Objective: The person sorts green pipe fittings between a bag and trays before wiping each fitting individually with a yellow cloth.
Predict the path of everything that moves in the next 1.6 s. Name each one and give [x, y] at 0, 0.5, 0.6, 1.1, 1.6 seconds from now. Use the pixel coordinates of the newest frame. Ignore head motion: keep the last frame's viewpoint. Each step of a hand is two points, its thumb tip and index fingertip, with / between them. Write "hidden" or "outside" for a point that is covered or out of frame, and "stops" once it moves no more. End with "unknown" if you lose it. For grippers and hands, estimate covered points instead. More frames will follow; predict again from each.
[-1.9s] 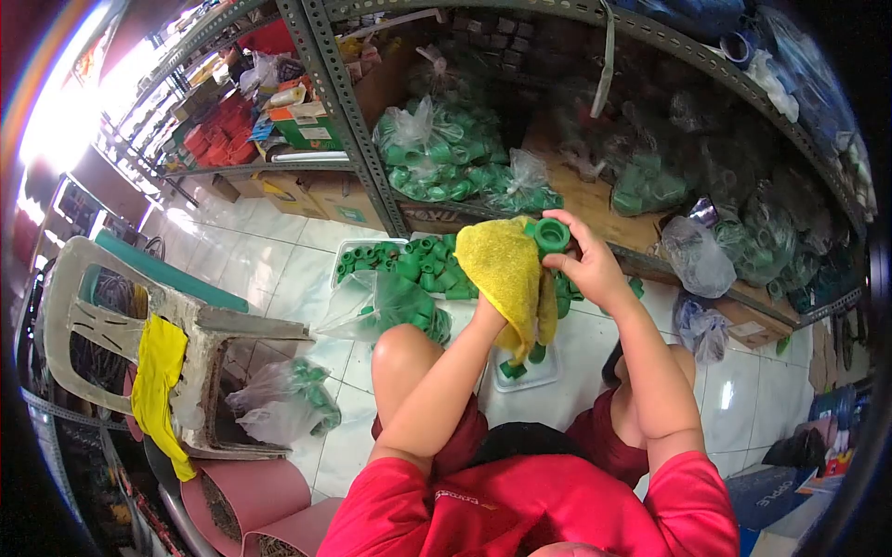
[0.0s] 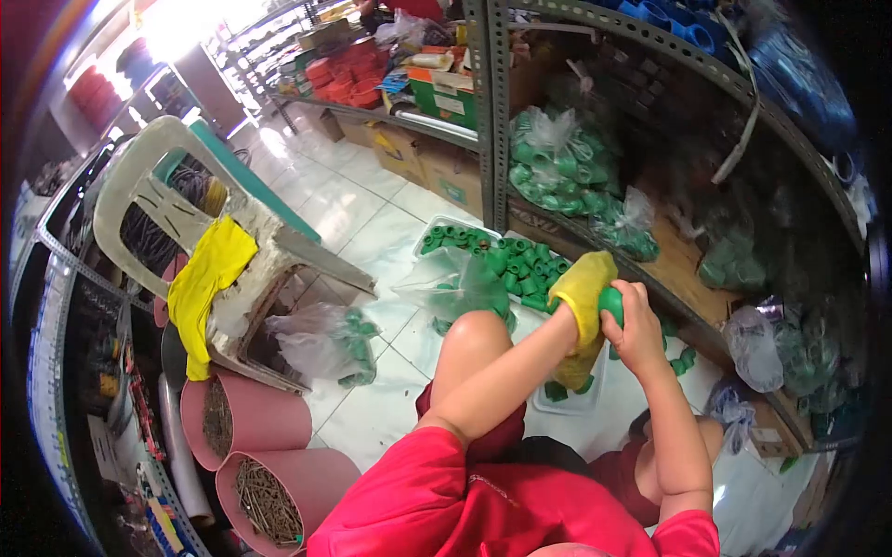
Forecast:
yellow wiping cloth: [581, 304] [591, 295] [597, 296] [598, 302] [600, 295]
green pipe fitting: [610, 305] [633, 296] [632, 297] [630, 301] [638, 292]
left hand: [609, 271]/[615, 273] [621, 296]/[621, 283] [628, 303]/[625, 284] [615, 267]/[631, 278] [639, 301]/[640, 270]
right hand: [606, 313]/[616, 284] [626, 291]/[628, 280] [635, 288]/[632, 281] [651, 285]/[630, 282] [658, 282]/[648, 280]

